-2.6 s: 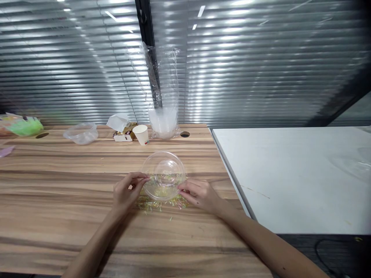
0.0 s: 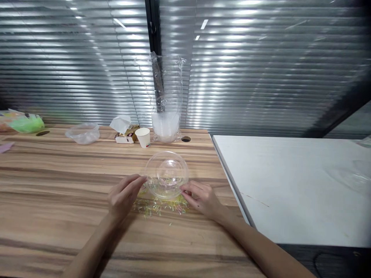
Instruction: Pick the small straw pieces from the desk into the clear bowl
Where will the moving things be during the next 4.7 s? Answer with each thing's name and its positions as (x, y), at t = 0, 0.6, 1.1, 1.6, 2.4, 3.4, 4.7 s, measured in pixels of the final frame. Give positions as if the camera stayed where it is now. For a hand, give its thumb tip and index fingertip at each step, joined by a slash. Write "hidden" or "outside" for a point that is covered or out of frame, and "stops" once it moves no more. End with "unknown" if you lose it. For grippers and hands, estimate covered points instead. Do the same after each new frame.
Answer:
left hand: (141, 182)/(145, 181) (146, 183)/(145, 183) (127, 169)/(131, 173) (139, 174)/(135, 175) (147, 177)/(145, 177) (146, 177)/(146, 176) (149, 180)/(149, 180)

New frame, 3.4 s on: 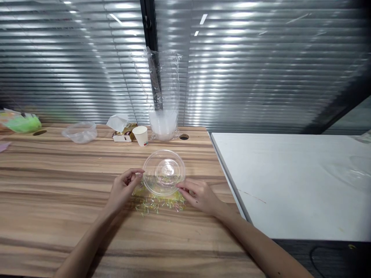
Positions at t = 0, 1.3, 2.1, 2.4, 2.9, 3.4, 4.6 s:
left hand: (143, 175)/(144, 174) (146, 178)/(147, 178) (149, 183)/(152, 183) (148, 182)/(150, 181) (147, 180)/(148, 179) (139, 173)/(139, 172) (151, 184)/(151, 184)

